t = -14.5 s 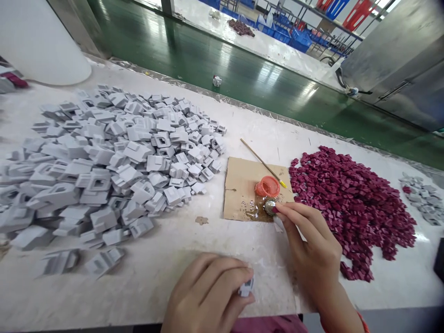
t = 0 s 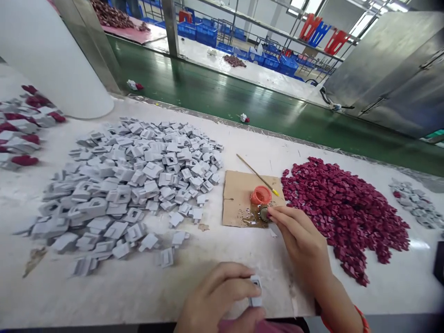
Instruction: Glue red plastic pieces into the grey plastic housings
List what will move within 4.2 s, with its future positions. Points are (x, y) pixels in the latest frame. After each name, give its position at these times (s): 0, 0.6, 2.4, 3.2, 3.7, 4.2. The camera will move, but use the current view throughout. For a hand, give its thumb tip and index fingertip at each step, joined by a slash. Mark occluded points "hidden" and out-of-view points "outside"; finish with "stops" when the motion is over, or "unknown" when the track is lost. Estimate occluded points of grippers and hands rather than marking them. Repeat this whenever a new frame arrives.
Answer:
grey plastic housing: (255, 290) (245, 269) (256, 119) stops
red plastic piece: (269, 214) (258, 263) hidden hidden hidden hidden
red plastic piece: hidden hidden hidden (274, 214) (269, 213) (251, 262)
left hand: (249, 298)/(257, 293) (243, 271)/(246, 265) (180, 260)/(187, 237) unknown
right hand: (278, 220)/(267, 211) (270, 270)/(263, 259) unknown

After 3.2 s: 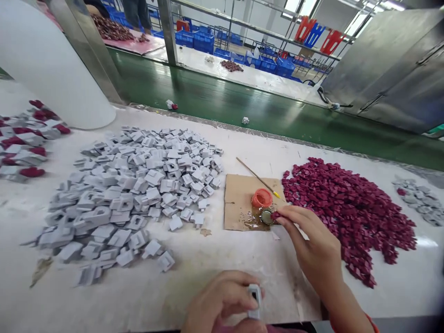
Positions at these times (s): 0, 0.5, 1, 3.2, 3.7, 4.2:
grey plastic housing: hidden (249, 278) (245, 274) (220, 105) stops
red plastic piece: (275, 216) (272, 215) (260, 273) (224, 108) stops
grey plastic housing: hidden hidden hidden (210, 296) (227, 284) (238, 276)
red plastic piece: hidden hidden hidden hidden (273, 216) (276, 237)
right hand: (284, 219)/(279, 214) (278, 218)/(271, 213) (270, 282)/(263, 274) unknown

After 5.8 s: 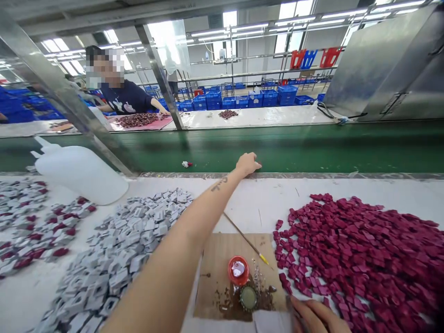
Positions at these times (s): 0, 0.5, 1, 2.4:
grey plastic housing: hidden (133, 316) outside outside
left hand: (264, 162)/(261, 156) (136, 328)/(157, 313) outside outside

